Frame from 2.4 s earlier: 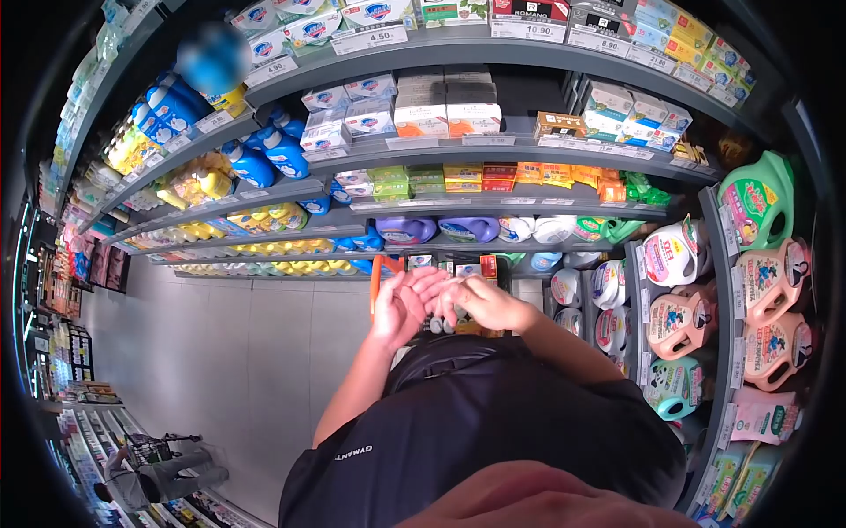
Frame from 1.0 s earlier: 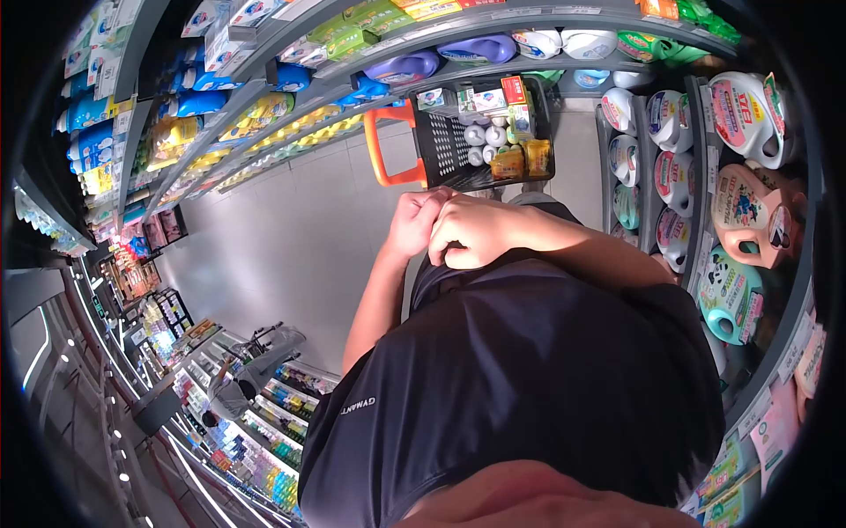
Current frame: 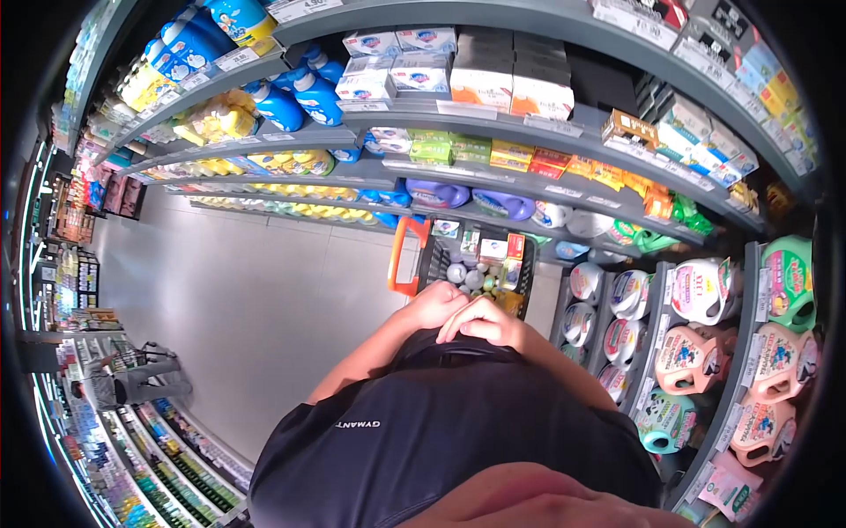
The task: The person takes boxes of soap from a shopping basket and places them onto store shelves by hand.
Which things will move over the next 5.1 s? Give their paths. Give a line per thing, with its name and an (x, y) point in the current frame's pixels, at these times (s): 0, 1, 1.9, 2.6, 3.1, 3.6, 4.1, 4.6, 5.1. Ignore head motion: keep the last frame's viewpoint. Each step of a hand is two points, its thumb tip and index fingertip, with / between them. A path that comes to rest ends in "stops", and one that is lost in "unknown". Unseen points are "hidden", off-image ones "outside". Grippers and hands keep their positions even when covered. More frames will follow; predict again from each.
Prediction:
white and green soap box: hidden (460, 255) (459, 249) (400, 290) (388, 255) outside outside hidden hidden
left hand: (467, 298)/(460, 313) (425, 316)/(433, 316) (398, 317)/(405, 319) (389, 304)/(393, 290) (382, 274)/(387, 248) outside outside (396, 234)/(407, 231) (389, 319)/(396, 317)
right hand: (465, 334)/(452, 339) (451, 241)/(455, 247) (461, 253)/(462, 258) (418, 300)/(418, 285) (456, 261)/(450, 248) (449, 276)/(434, 269) (461, 285)/(443, 281) (458, 284)/(450, 285) (456, 254)/(457, 255)

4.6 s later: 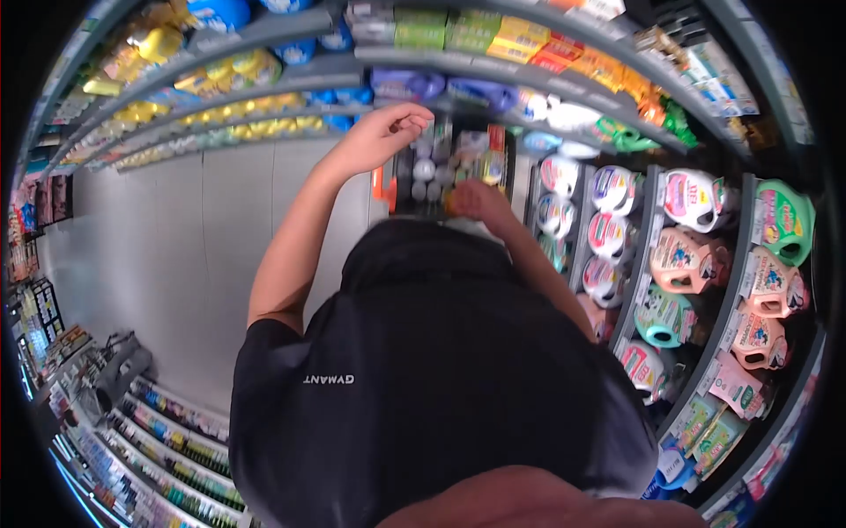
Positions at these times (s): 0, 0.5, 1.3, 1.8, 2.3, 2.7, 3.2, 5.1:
white Safeguard soap box: (417, 123) (417, 123) (430, 127) (428, 169) (432, 119) hidden hidden hidden
left hand: (416, 129)/(428, 125) (388, 235)/(394, 231) (384, 231)/(390, 226) (393, 191)/(393, 167) (425, 141)/(432, 97) unknown
right hand: (469, 183)/(458, 186) (437, 150)/(437, 151) (431, 132)/(440, 132) (444, 183)/(449, 165) (468, 173)/(475, 133) (475, 185)/(483, 147) (473, 189)/(478, 156) (481, 201)/(481, 175)

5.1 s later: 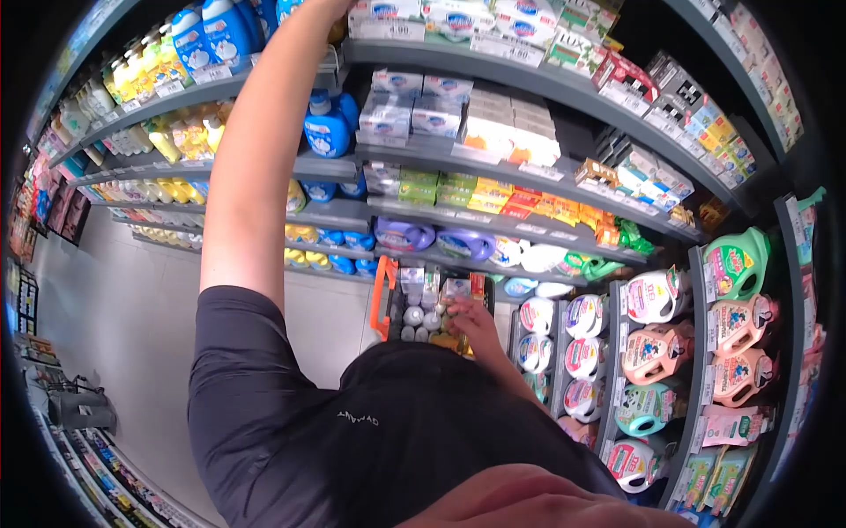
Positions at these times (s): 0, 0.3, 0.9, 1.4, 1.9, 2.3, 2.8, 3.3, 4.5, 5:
white and blue Safeguard soap box: hidden (412, 272) (412, 272) (412, 276) (414, 284) (396, 310) (431, 220) (441, 123) (441, 130) (441, 130)
left hand: outside (394, 159)/(402, 149) (397, 354)/(402, 356) (385, 363)/(390, 365) (380, 347)/(387, 347) (388, 311)/(378, 295) (418, 231)/(421, 209) (428, 133)/(432, 110) (393, 145)/(357, 116) (385, 170)/(349, 140)
right hand: (457, 320)/(458, 301) (453, 320)/(448, 310) (420, 296)/(421, 294) (413, 280)/(422, 283) (415, 288)/(422, 286) (411, 313)/(406, 306) (445, 232)/(448, 209) (455, 140)/(462, 120) (509, 315)/(517, 296) (519, 340)/(527, 325)

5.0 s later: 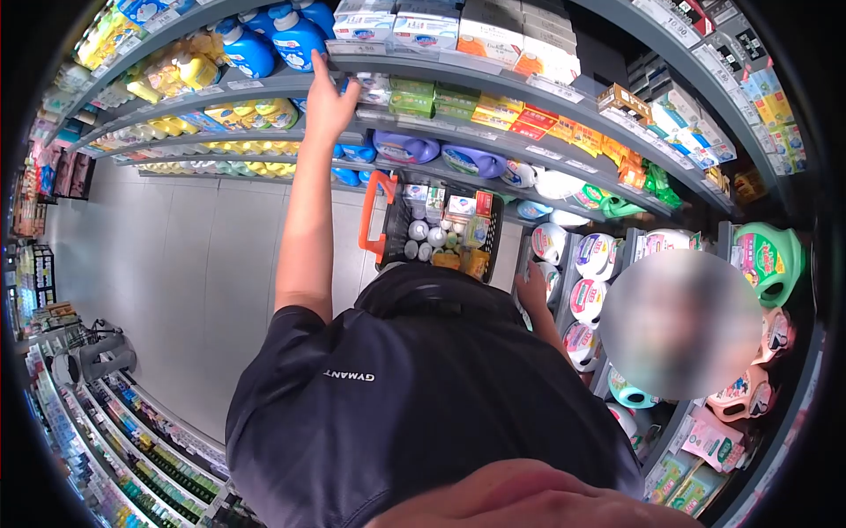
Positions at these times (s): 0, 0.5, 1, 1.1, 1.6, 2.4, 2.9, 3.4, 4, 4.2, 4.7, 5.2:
white and blue Safeguard soap box: (416, 193) (416, 193) (416, 193) (416, 193) (416, 194) (418, 196) (420, 197) (438, 205) (376, 203) (374, 207) (336, 55) (358, 0)
left hand: (357, 81)/(313, 52) (369, 239)/(353, 220) (355, 326)/(351, 316) (353, 335)/(350, 327) (352, 336)/(353, 333) (354, 338)/(357, 338) (350, 330)/(353, 330) (335, 291)/(340, 289) (370, 225)/(373, 205) (370, 227)/(369, 203) (330, 76)/(321, 48) (344, 5)/outside
right hand: (518, 276)/(529, 260) (491, 276)/(495, 267) (420, 221)/(419, 222) (412, 206)/(412, 209) (412, 189)/(408, 188) (414, 187)/(414, 188) (419, 189)/(416, 197) (441, 208)/(441, 213) (381, 216)/(379, 212) (387, 218)/(391, 202) (409, 200)/(394, 200) (391, 228)/(378, 231)

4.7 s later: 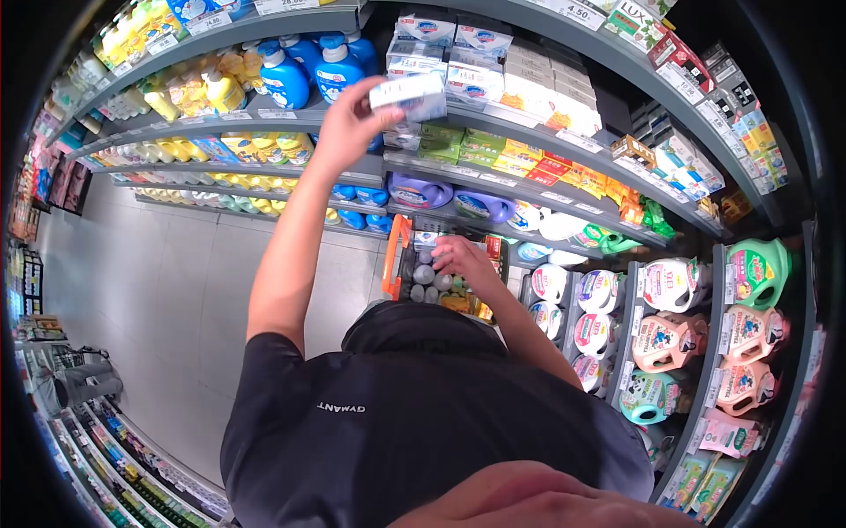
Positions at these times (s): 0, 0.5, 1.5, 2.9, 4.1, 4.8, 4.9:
white and blue Safeguard soap box: (407, 96) (418, 44) (423, 40) hidden hidden hidden hidden
white and blue Safeguard soap box: (426, 239) (426, 239) (426, 239) (426, 239) (424, 239) (449, 260) (459, 259)
left hand: (400, 117)/(389, 86) (406, 46)/(384, 18) (411, 52)/(394, 45) (392, 213)/(396, 190) (392, 264)/(387, 245) stops
right hand: (455, 243)/(437, 243) (437, 270)/(420, 274) (446, 273)/(429, 279) (460, 276)/(448, 281) (424, 234)/(419, 235) (450, 261)/(448, 263) (463, 258)/(458, 257)

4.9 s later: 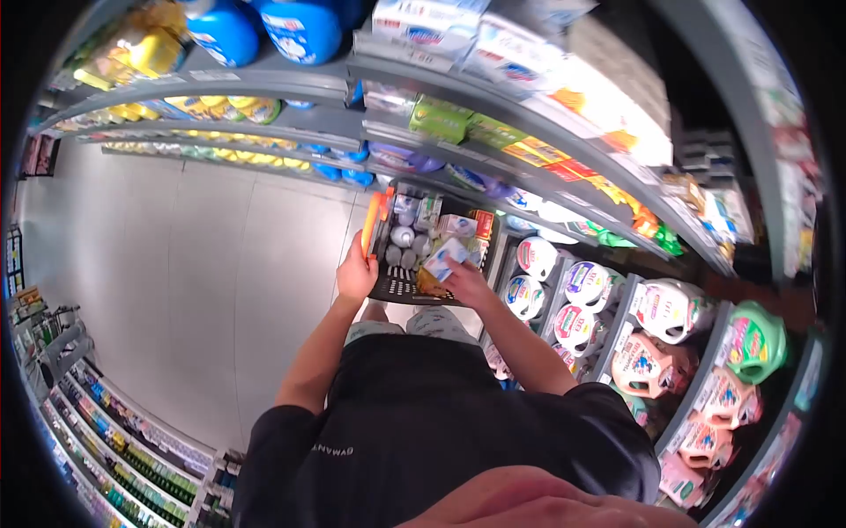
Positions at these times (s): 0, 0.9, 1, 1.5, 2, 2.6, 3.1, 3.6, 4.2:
white and blue Safeguard soap box: (447, 257) (446, 317) (449, 320) (569, 213) (552, 8) (590, 30) hidden hidden hidden
left hand: (371, 258)/(358, 231) (434, 343)/(430, 321) (435, 345)/(431, 324) (422, 339)/(422, 307) (406, 355)/(407, 324) (394, 349)/(398, 325) (389, 343)/(394, 326) (373, 340)/(377, 332) (338, 378)/(340, 373)
right hand: (451, 256)/(445, 251) (465, 337)/(473, 304) (465, 339)/(473, 309) (584, 250)/(606, 207) (579, 32)/(593, 4) (623, 97)/(644, 60) (476, 252)/(471, 238) (418, 264)/(417, 267) (404, 202)/(401, 205)

